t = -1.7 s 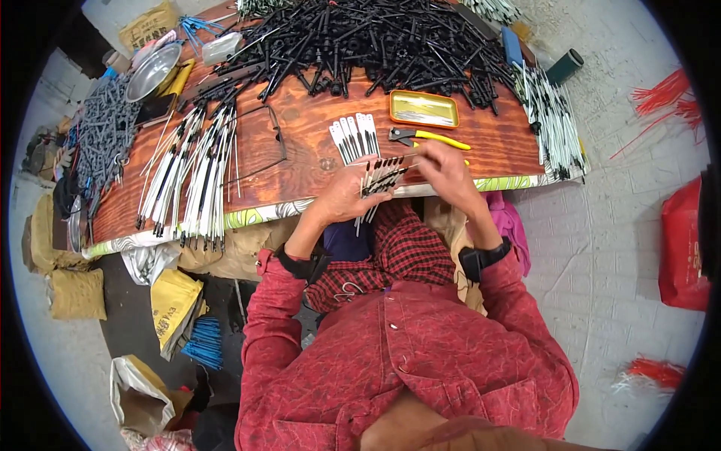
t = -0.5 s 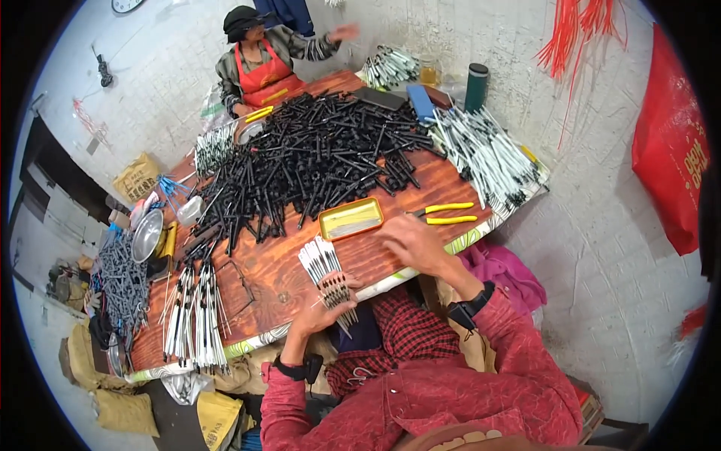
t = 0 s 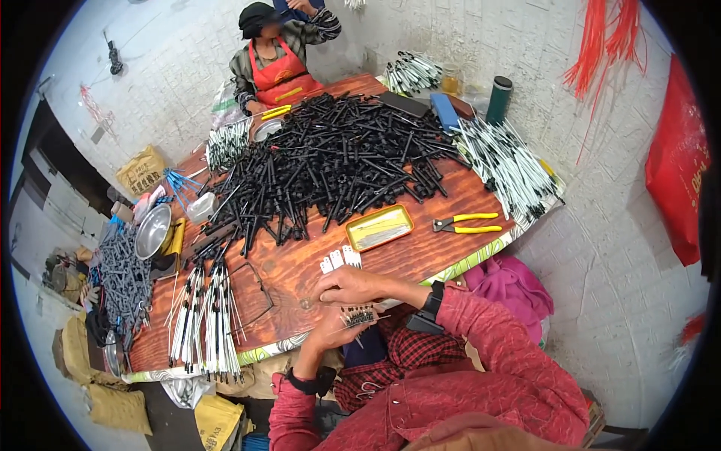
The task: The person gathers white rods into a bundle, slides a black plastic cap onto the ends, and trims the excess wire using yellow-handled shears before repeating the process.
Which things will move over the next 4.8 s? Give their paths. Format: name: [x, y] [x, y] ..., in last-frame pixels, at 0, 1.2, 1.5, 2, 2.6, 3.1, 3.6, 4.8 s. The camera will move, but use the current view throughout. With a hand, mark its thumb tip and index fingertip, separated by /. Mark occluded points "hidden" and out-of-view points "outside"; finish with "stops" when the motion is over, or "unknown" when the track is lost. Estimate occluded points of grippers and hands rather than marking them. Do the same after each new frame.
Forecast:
bundle of white rods with black tips: [353, 307] [345, 286] stops
thin metal wire: hidden hidden hidden hidden hidden hidden [365, 239] [350, 253]
left hand: [373, 323]/[377, 314] [367, 305]/[369, 294] [374, 313]/[375, 301] [370, 315]/[373, 307] [372, 314]/[375, 299] [371, 313]/[374, 299] [371, 313]/[374, 298] [372, 314]/[370, 293]
right hand: [327, 298]/[315, 297] [369, 218]/[364, 213] [382, 227]/[380, 224] [384, 224]/[385, 220] [384, 219]/[386, 216] [385, 215]/[385, 213] [375, 237]/[370, 235] [359, 257]/[352, 253]

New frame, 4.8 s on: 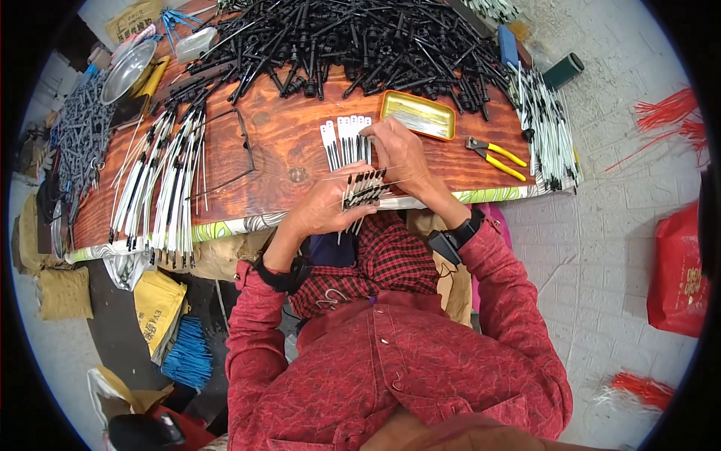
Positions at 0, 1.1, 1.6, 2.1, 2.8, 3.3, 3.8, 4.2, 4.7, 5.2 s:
left hand: [372, 213]/[377, 188] [372, 213]/[381, 191] [375, 215]/[383, 187] [373, 216]/[378, 188] [372, 214]/[375, 183] [371, 216]/[375, 186] [374, 215]/[380, 189] [373, 218]/[380, 194] [369, 218]/[375, 207] [368, 217]/[374, 208]
right hand: [375, 142]/[369, 134] [369, 140]/[361, 135] [372, 137]/[364, 135] [367, 140]/[351, 136] [371, 141]/[355, 133] [364, 143]/[349, 137] [367, 145]/[352, 139] [367, 137]/[351, 137] [357, 142]/[350, 138] [356, 136]/[343, 134]

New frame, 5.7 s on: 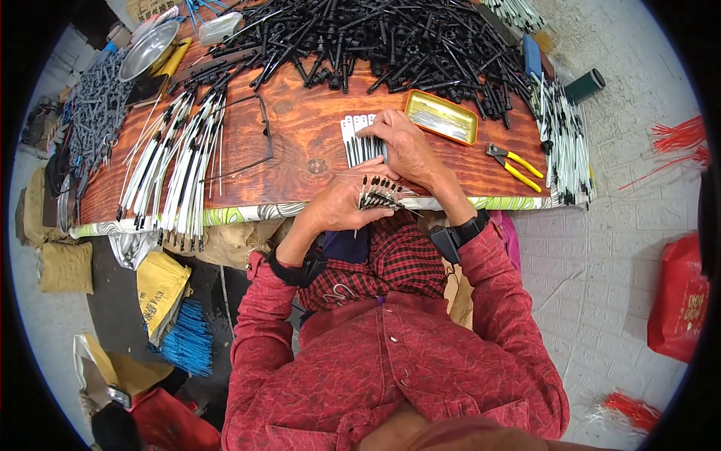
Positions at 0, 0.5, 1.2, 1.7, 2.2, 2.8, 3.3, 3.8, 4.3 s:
bundle of white rods with black tips: [370, 170] [368, 171] [365, 178] [365, 178] [365, 174] [364, 171] [366, 179] stops
right hand: [384, 139]/[366, 134] [371, 144]/[361, 134] [370, 151]/[359, 143] [367, 153]/[361, 143] [372, 140]/[360, 134] [388, 136]/[384, 132] [364, 138]/[355, 132] [350, 163]/[322, 151] [352, 166]/[338, 155]

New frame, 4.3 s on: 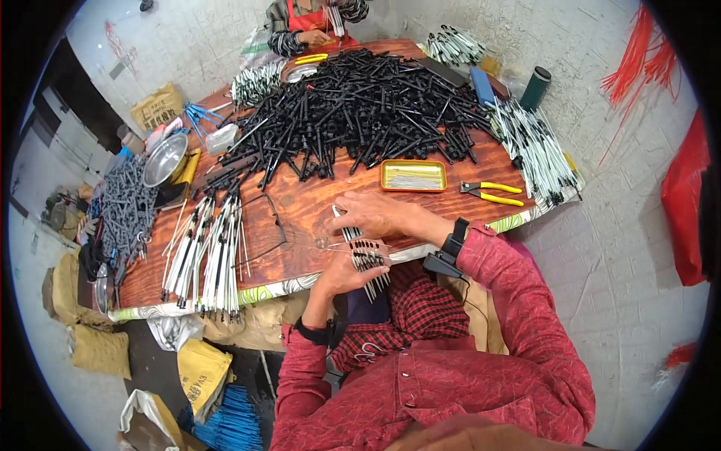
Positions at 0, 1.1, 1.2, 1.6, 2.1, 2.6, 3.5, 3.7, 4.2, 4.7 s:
bundle of white rods with black tips: [362, 250] [359, 255] [353, 253] [356, 255] [384, 328] [394, 318] [397, 310] [407, 302] [417, 300] [416, 313]
left hand: [385, 273]/[385, 268] [381, 273]/[383, 265] [379, 272]/[380, 266] [379, 282]/[381, 275] [402, 341]/[400, 341] [405, 309]/[404, 300] [404, 300]/[390, 278] [413, 297]/[400, 274] [415, 309]/[402, 273] [410, 277]/[418, 274]
right hand: [350, 239]/[335, 233] [343, 212]/[341, 210] [339, 215]/[336, 212] [376, 237]/[358, 227] [385, 316]/[368, 313] [393, 310]/[375, 303] [379, 284]/[371, 286] [389, 280]/[379, 282] [400, 283]/[392, 286] [402, 298]/[391, 298]

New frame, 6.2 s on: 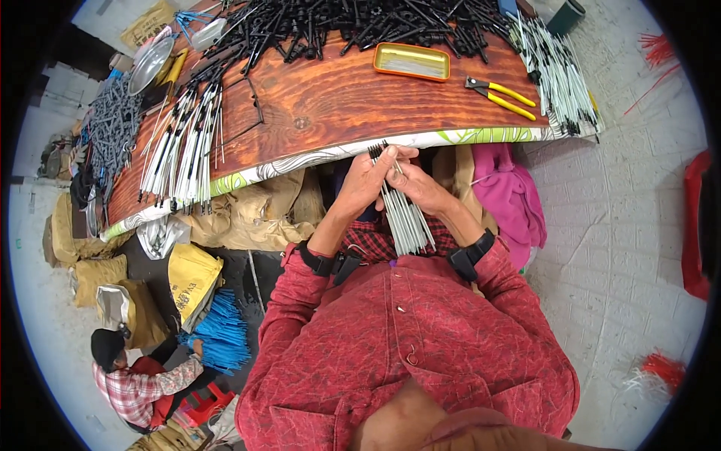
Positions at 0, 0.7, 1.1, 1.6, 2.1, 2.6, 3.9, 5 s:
bundle of white rods with black tips: [400, 202] [412, 193] [414, 197] [420, 196] [410, 193] [406, 202] stops
black plastic cap tube: hidden hidden hidden [321, 93] [365, 146] [370, 155] [366, 152] [373, 153]
left hand: [396, 145]/[411, 153] [379, 153]/[386, 144] [308, 57]/[303, 52] [323, 98]/[318, 93] [364, 151]/[369, 132] [365, 164]/[371, 141] [362, 158]/[364, 135] [371, 158]/[375, 137]
right hand: [390, 169]/[369, 176] [402, 159]/[390, 171] [407, 165]/[394, 178] [410, 166]/[401, 174] [399, 163]/[388, 175] [398, 172]/[386, 182] [392, 169]/[382, 176] [398, 168]/[386, 178]

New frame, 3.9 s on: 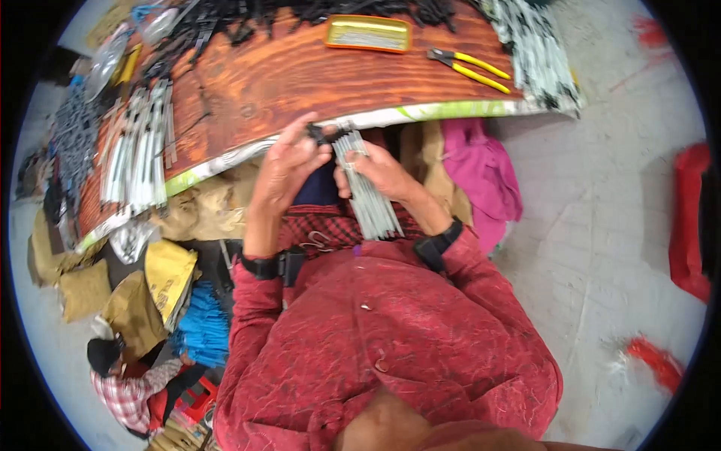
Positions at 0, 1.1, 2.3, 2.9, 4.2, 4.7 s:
bundle of white rods with black tips: [366, 185] [365, 182] [361, 185] [359, 185] [335, 176] [315, 182]
black plastic cap tube: [318, 135] [325, 136] [320, 139] [315, 138] [293, 123] [274, 136]
left hand: [313, 143]/[317, 117] [322, 143]/[327, 118] [314, 147]/[320, 122] [311, 148]/[316, 120] [303, 139]/[295, 101] [280, 157]/[272, 123]
right hand: [348, 152]/[338, 160] [354, 151]/[343, 161] [339, 162]/[337, 155] [337, 165]/[334, 161] [313, 155]/[316, 147] [297, 160]/[295, 151]

